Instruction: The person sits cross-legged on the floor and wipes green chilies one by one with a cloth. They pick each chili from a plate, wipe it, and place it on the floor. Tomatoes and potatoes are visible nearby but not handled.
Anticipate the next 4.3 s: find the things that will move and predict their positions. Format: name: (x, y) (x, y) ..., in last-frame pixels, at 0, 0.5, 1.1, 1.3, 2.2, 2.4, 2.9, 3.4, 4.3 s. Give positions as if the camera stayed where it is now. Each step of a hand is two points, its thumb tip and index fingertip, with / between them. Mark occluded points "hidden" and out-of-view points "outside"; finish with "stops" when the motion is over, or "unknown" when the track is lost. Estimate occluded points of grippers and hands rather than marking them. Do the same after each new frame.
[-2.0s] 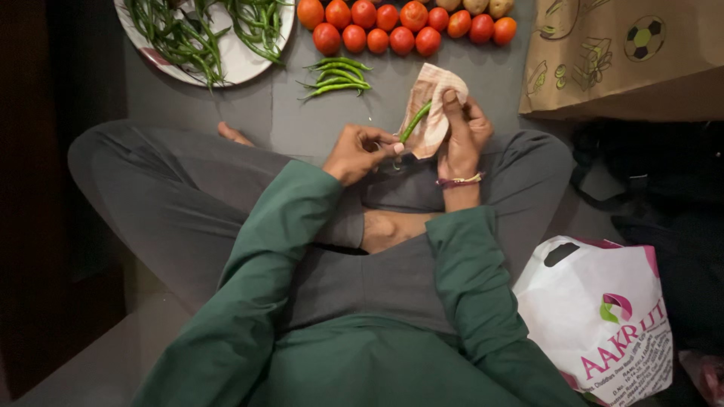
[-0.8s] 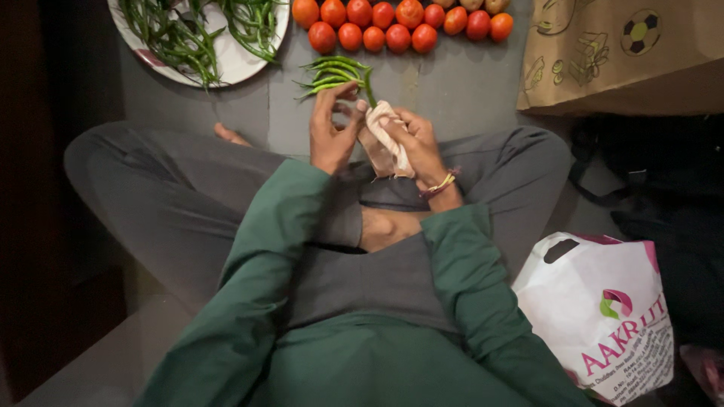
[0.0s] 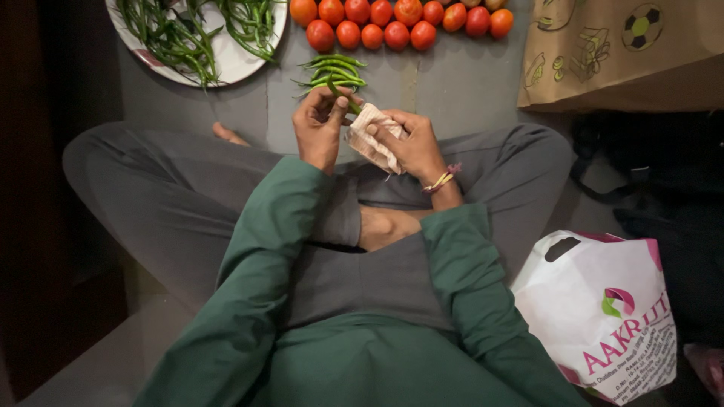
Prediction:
pale peach cloth: (377, 138) (377, 136) (379, 134) (379, 135) (381, 134) (381, 135) (380, 137) (395, 129) (378, 147)
long green chili: (347, 102) (344, 102) (343, 101) (342, 101) (336, 101) (334, 99) (330, 97) (297, 91) (345, 107)
left hand: (346, 97)/(347, 94) (342, 93)/(343, 95) (338, 91)/(338, 93) (335, 91)/(337, 91) (320, 87)/(325, 85) (318, 88)/(324, 85) (313, 87)/(319, 81) (279, 81)/(283, 77) (334, 90)/(338, 88)
right hand: (371, 129)/(369, 121) (378, 131)/(378, 116) (377, 129)/(379, 114) (377, 129)/(378, 114) (378, 127)/(379, 114) (378, 127)/(379, 114) (375, 130)/(377, 117) (394, 120)/(395, 112) (372, 139)/(369, 129)

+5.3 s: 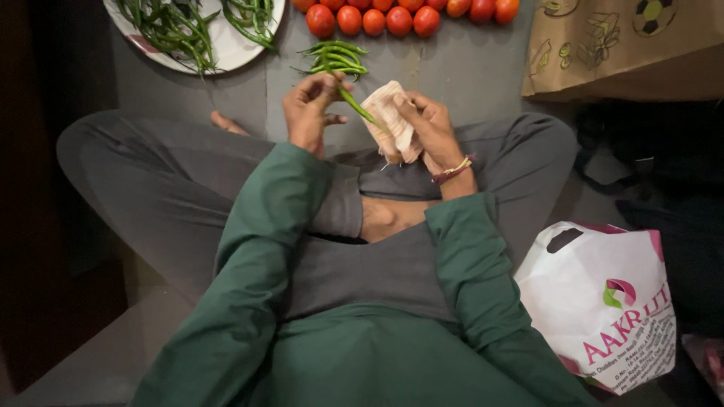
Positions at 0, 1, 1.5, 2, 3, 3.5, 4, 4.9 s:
pale peach cloth: (391, 121) (379, 137) (382, 137) (382, 122) (400, 115) (402, 115) (420, 105) (445, 97)
long green chili: (352, 102) (341, 98) (306, 82) (354, 107) (404, 84) (408, 83) (408, 102) (416, 113)
left hand: (331, 77)/(339, 76) (324, 73)/(329, 76) (286, 67)/(294, 70) (343, 79)/(352, 80) (370, 97)/(364, 112) (387, 120)/(383, 124) (392, 129)/(386, 133) (393, 141)/(386, 144)
right hand: (399, 98)/(387, 100) (373, 129)/(369, 120) (377, 130)/(374, 122) (397, 105)/(382, 99) (394, 104)/(400, 85) (394, 100)/(403, 86) (413, 90)/(428, 73) (438, 80)/(454, 70)

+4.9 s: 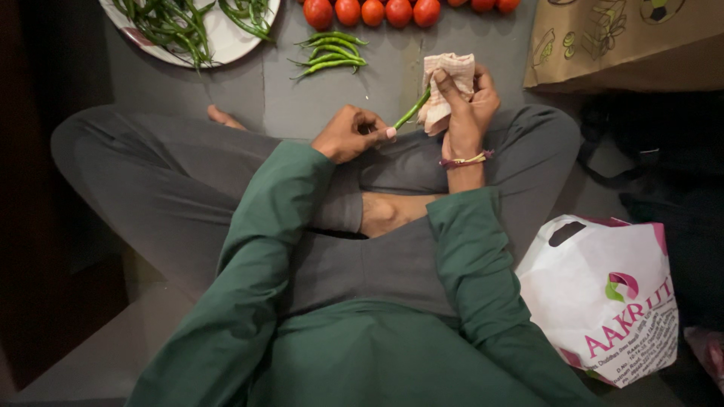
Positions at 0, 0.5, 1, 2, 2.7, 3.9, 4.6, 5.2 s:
pale peach cloth: (446, 90) (473, 80) (380, 112) (431, 100) (438, 98) (386, 106) (406, 107) (418, 100)
long green chili: (416, 107) (412, 108) (379, 65) (410, 119) (415, 121) (391, 57) (414, 68) (405, 107)
left hand: (393, 135)/(385, 138) (386, 136)/(379, 136) (368, 106)/(371, 98) (392, 138)/(386, 146) (393, 142)/(388, 149) (373, 103)/(379, 106) (391, 120)/(388, 123) (398, 131)/(388, 132)
right hand: (439, 73)/(456, 63) (482, 61)/(486, 57) (380, 103)/(381, 83) (430, 78)/(432, 69) (443, 75)/(443, 70) (388, 97)/(390, 72) (402, 92)/(411, 72) (418, 87)/(428, 67)

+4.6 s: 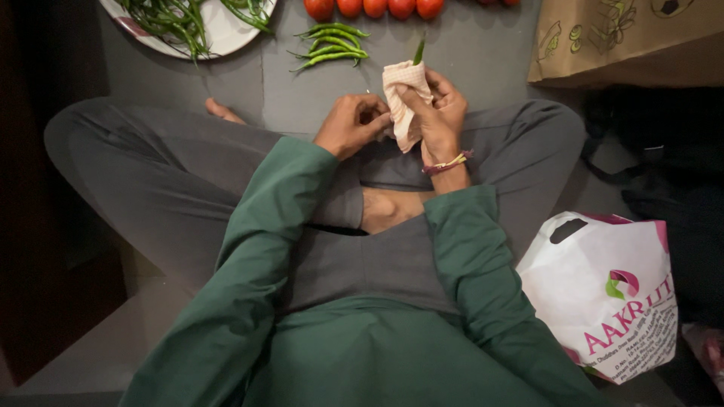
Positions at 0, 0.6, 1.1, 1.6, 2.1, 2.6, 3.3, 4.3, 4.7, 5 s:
pale peach cloth: (406, 103) (419, 96) (434, 90) (477, 76) (416, 114) (375, 92) (366, 79) (424, 81) (427, 117) (414, 116)
long green chili: (415, 63) (404, 103) (407, 113) (406, 88) (353, 54) (333, 46) (324, 39) (318, 56) stops
left hand: (391, 117)/(388, 120) (398, 128)/(388, 128) (400, 133)/(390, 136) (384, 116)/(374, 114) (320, 59)/(309, 57) (308, 48)/(299, 45) (300, 44)/(295, 38) outside/(195, 3) (234, 18)/(221, 28) (226, 18)/(222, 37)
right hand: (403, 88)/(411, 67) (418, 82)/(429, 62) (434, 76)/(447, 58) (495, 57)/(496, 54) (415, 74)/(418, 86) (369, 52)/(368, 48) (361, 40)/(365, 36) (461, 45)/(421, 44) (464, 80)/(424, 81) (453, 82)/(407, 82)

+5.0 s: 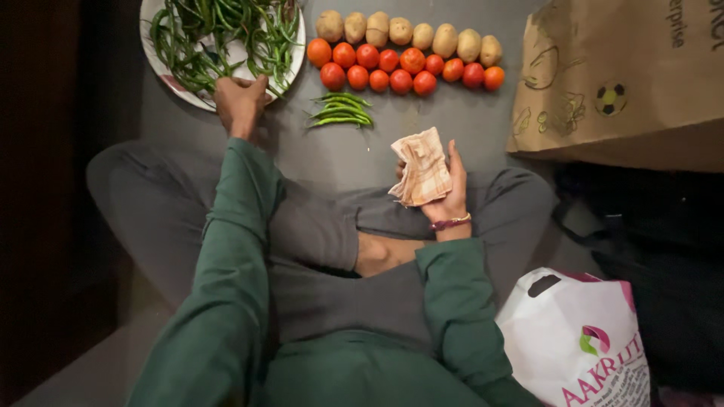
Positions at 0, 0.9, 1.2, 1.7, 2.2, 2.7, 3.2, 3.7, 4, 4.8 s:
pale peach cloth: (420, 167) (412, 161) (413, 124) (382, 133) (390, 143) (375, 146) (385, 145) (391, 142) (397, 137) (380, 137)
curved green chili: hidden (286, 100) (353, 96) (385, 113) (393, 113) (357, 117) (366, 114) (368, 119) (371, 115) (399, 102)
left hand: (262, 77)/(256, 91) (284, 97)/(275, 82) (349, 121)/(349, 104) (370, 137)/(368, 132) (373, 127)/(366, 125) (370, 121)/(365, 119) (357, 110)/(358, 106) (365, 122)/(360, 118) (359, 113)/(355, 109) (373, 125)/(375, 143)
right hand: (455, 141)/(415, 139) (453, 138)/(410, 135) (462, 116)/(422, 101) (397, 137)/(391, 121) (396, 128)/(390, 120) (373, 136)/(373, 124) (383, 133)/(385, 125) (388, 132)/(394, 120) (394, 128)/(402, 117) (392, 129)/(386, 113)

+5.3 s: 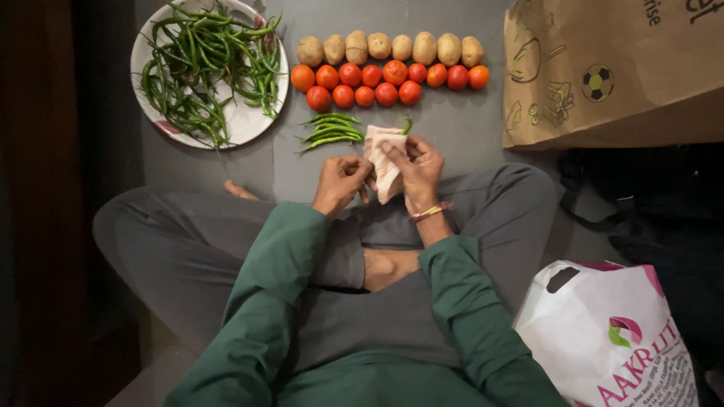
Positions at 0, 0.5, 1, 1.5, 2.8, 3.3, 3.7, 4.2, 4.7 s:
pale peach cloth: (385, 161) (410, 142) (366, 163) (384, 159) (404, 146) (409, 142) (406, 142) (366, 163) (379, 158)
curved green chili: (404, 130) (390, 149) (368, 122) (399, 126) (387, 158) (385, 151) (380, 144) (381, 129) (397, 131)
left hand: (371, 162)/(375, 172) (373, 163)/(375, 169) (360, 158)/(367, 161) (373, 167)/(376, 173) (380, 170)/(378, 178) (374, 164)/(372, 171) (366, 158)/(365, 165) (358, 160)/(360, 160) (368, 165)/(367, 163)
right hand: (386, 146)/(393, 134) (417, 137)/(423, 125) (369, 161)/(366, 150) (384, 146)/(385, 136) (407, 135)/(412, 127) (411, 137)/(421, 129) (410, 136)/(414, 134) (369, 156)/(367, 142) (381, 147)/(385, 137)

